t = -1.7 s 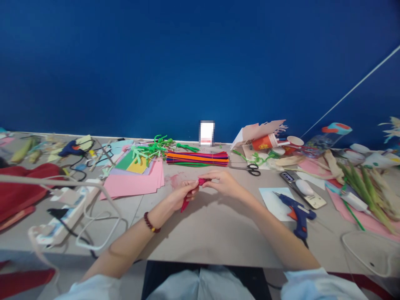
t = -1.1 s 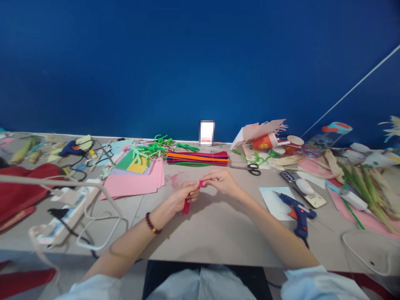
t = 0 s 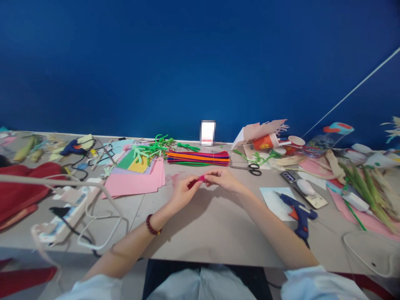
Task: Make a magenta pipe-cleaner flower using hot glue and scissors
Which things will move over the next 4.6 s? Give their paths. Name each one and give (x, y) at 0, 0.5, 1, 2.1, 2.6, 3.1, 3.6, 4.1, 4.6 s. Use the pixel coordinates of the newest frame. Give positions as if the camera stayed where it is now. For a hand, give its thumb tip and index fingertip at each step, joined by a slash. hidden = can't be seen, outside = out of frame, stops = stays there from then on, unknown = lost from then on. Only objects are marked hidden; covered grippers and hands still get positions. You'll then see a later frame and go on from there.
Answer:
magenta pipe-cleaner flower: (195, 182) (196, 182) (196, 183) (196, 181) (196, 181) (197, 187) (205, 186) stops
left hand: (203, 182)/(204, 182) (201, 184)/(203, 180) (200, 184)/(203, 182) (198, 182)/(201, 180) (201, 181)/(201, 180) (202, 176)/(202, 177) (208, 176)/(210, 177) stops
right hand: (205, 177)/(202, 178) (204, 181)/(201, 180) (204, 183)/(199, 179) (207, 183)/(203, 175) (205, 180)/(203, 177) (219, 163)/(217, 160) (210, 170)/(208, 167) (208, 173)/(208, 171) (212, 167)/(209, 165)

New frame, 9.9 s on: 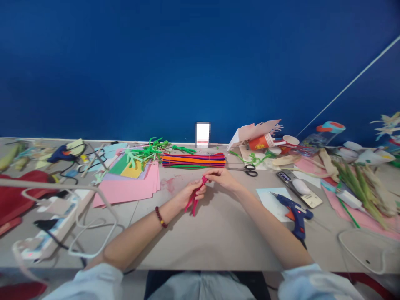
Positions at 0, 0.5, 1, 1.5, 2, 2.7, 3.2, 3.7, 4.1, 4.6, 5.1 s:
magenta pipe-cleaner flower: (196, 192) (196, 192) (196, 193) (196, 184) (195, 184) (194, 184) (194, 184) stops

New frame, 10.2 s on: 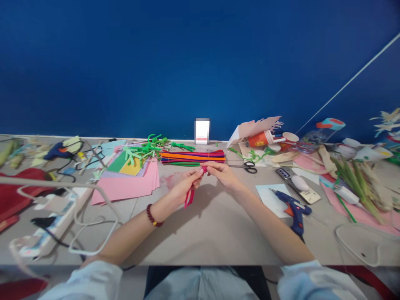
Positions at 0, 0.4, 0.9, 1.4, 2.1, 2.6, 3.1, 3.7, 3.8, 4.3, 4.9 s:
right hand: (206, 169)/(202, 165) (206, 177)/(202, 175) (204, 176)/(200, 176) (204, 177)/(200, 173) (206, 176)/(201, 173) (206, 179)/(201, 177) (206, 177)/(201, 178) (206, 176)/(200, 178) (206, 176)/(201, 177) (208, 177)/(202, 169) (210, 170)/(204, 166)

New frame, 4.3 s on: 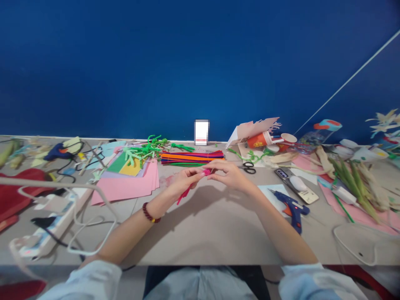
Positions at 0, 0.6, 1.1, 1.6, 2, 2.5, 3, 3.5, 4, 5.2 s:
magenta pipe-cleaner flower: (193, 183) (198, 183) (199, 183) (201, 185) (200, 182) (198, 182) (194, 172) (196, 174) (196, 175) (196, 181)
right hand: (207, 178)/(201, 170) (209, 170)/(203, 167) (206, 170)/(203, 165) (205, 171)/(201, 167) (205, 170)/(201, 162) (207, 169)/(203, 167) (206, 168)/(202, 165) (202, 176)/(201, 172) (202, 174)/(201, 172) (205, 170)/(202, 167)

